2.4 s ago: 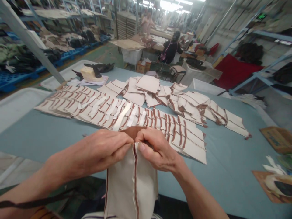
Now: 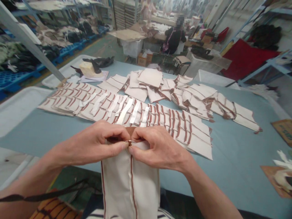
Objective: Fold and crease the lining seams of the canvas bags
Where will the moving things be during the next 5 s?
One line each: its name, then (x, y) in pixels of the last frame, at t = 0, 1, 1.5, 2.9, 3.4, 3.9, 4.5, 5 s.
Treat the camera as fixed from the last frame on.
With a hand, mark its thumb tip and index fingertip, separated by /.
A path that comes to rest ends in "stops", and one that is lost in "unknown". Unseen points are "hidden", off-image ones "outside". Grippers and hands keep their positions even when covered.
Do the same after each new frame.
cream canvas bag with brown lining: (131, 175) (130, 167) (132, 166) (134, 164) (134, 165) (141, 181) (142, 190) (162, 205)
left hand: (125, 142)/(125, 150) (124, 136)/(126, 146) unknown
right hand: (134, 147)/(140, 149) (137, 140)/(143, 142) (137, 144)/(144, 148) (143, 154)/(140, 158) (146, 151)/(142, 160) (136, 167)/(147, 166) (149, 171)/(152, 182) unknown

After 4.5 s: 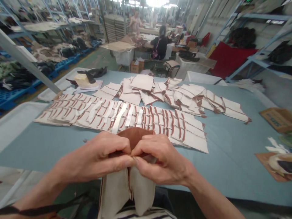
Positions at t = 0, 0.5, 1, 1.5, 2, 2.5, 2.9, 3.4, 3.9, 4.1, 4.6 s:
cream canvas bag with brown lining: (129, 173) (142, 179) (131, 162) (141, 161) (140, 157) (138, 159) (141, 164) (141, 175) (141, 179) (141, 177) (142, 168)
left hand: (135, 158)/(118, 165) (130, 169)/(114, 185) (109, 146)/(100, 153) (136, 144)/(132, 148) (134, 137)/(134, 146) (134, 138)/(133, 150) (134, 141)/(129, 156) (130, 149)/(134, 158) (133, 151)/(135, 160) (135, 153)/(133, 162) (129, 143)/(127, 154)

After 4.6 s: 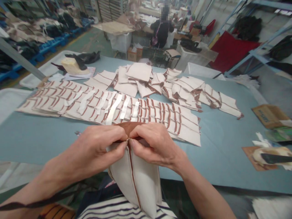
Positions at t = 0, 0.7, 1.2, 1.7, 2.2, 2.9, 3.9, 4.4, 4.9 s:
cream canvas bag with brown lining: (135, 167) (130, 147) (130, 148) (125, 153) (119, 158) (121, 152) (127, 155) (126, 161) (124, 165)
left hand: (120, 140)/(118, 152) (122, 127)/(125, 133) unknown
right hand: (133, 140)/(133, 146) (132, 134)/(136, 134) (131, 135)/(134, 137) (134, 137)/(135, 142) (131, 138)/(134, 142) (122, 146)/(133, 149) (119, 145)/(138, 144) (129, 138)/(137, 143) (124, 141)/(134, 148)

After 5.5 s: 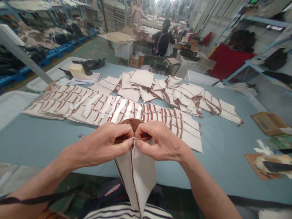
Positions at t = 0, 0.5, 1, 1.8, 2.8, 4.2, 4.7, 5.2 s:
cream canvas bag with brown lining: (136, 165) (137, 161) (131, 157) (131, 150) (136, 131) (139, 158) (137, 157) (140, 148)
left hand: (130, 140)/(125, 149) (135, 136)/(128, 145) (133, 134)/(127, 144) (127, 135)/(124, 144) (159, 108)/(136, 116) (138, 140)/(131, 144) (129, 144)/(131, 156) unknown
right hand: (138, 141)/(143, 144) (135, 139)/(139, 141) (140, 141)/(135, 132) (137, 138)/(133, 119) (149, 122)/(146, 118) (131, 143)/(145, 141) (138, 148)/(142, 150) (149, 167)/(150, 163)

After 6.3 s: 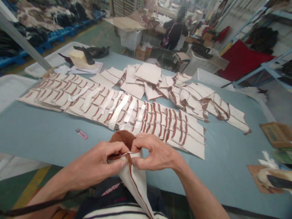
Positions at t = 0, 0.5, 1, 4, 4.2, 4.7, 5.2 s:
cream canvas bag with brown lining: (132, 170) (142, 171) (144, 172) hidden hidden hidden (102, 155)
white fabric strip: (141, 114) (141, 114) (141, 114) (141, 105) (142, 105) (141, 105) (141, 133)
left hand: (124, 159)/(124, 166) (135, 155)/(129, 166) (136, 160)/(129, 171) unknown
right hand: (131, 159)/(137, 159) (136, 165)/(140, 160) (136, 169)/(141, 163) (140, 107)/(142, 107) (139, 107)/(141, 106) (138, 103)/(140, 108) (135, 125)/(137, 133)

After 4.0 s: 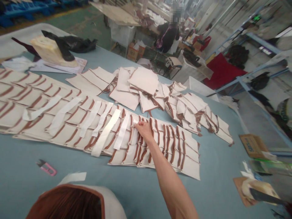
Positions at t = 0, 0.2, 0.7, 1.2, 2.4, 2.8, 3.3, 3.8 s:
white fabric strip: (136, 122) (138, 122) (141, 132) outside hidden outside outside outside
right hand: (134, 124)/(137, 122) (134, 123)/(136, 122) (136, 130)/(137, 133) unknown

